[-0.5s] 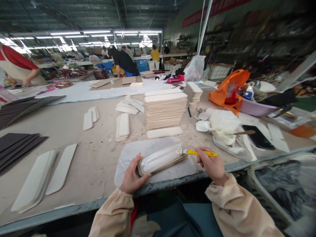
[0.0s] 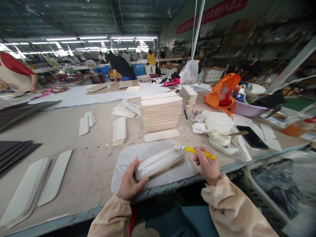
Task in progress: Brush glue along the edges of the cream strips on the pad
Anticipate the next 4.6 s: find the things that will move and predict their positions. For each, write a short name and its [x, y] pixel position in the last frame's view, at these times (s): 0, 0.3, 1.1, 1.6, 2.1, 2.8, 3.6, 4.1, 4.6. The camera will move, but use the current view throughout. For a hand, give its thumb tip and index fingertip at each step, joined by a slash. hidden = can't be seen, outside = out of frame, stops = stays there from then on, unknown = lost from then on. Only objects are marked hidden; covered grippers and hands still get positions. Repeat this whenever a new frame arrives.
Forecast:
yellow-handled glue brush: [195, 151] [194, 152] [159, 170] [173, 166] [162, 175] [192, 157] [194, 158] [194, 156] [194, 153]
left hand: [145, 178]/[138, 158] [145, 178]/[138, 159] [146, 180]/[137, 158] [146, 180]/[137, 158] [147, 179]/[138, 158] [146, 179]/[138, 159] [146, 180]/[138, 159] [129, 174]/[122, 161] [55, 191]/[54, 196]
right hand: [197, 149]/[194, 151] [194, 149]/[193, 151] [161, 169]/[159, 170] [174, 165]/[172, 166] [163, 173]/[161, 174] [194, 156]/[191, 157] [195, 157]/[194, 157] unknown

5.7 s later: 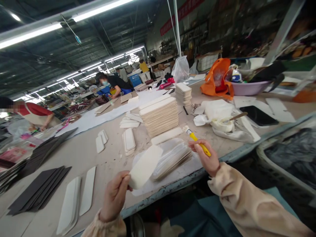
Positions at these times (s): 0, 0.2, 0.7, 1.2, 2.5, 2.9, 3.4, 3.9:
yellow-handled glue brush: [197, 142] [200, 139] [196, 136] [190, 139] [178, 153] [191, 140] [191, 140] [200, 132]
plain cream strip: [146, 167] [173, 160] [170, 154] [168, 158] [167, 161] [167, 160] [167, 160] [177, 153]
glue-coated cream strip: [170, 157] hidden hidden hidden hidden hidden hidden [178, 154]
left hand: [128, 178]/[130, 177] [153, 167]/[154, 170] [153, 162]/[155, 163] [152, 167]/[149, 164] [154, 172]/[150, 167] [153, 172]/[149, 167] [153, 172]/[150, 166] [169, 164]/[166, 153]
right hand: [197, 147]/[196, 144] [199, 143]/[200, 144] [188, 141]/[193, 140] [183, 144]/[187, 142] [175, 163]/[176, 162] [185, 147]/[187, 146] [185, 147]/[188, 145] [192, 141]/[200, 138]

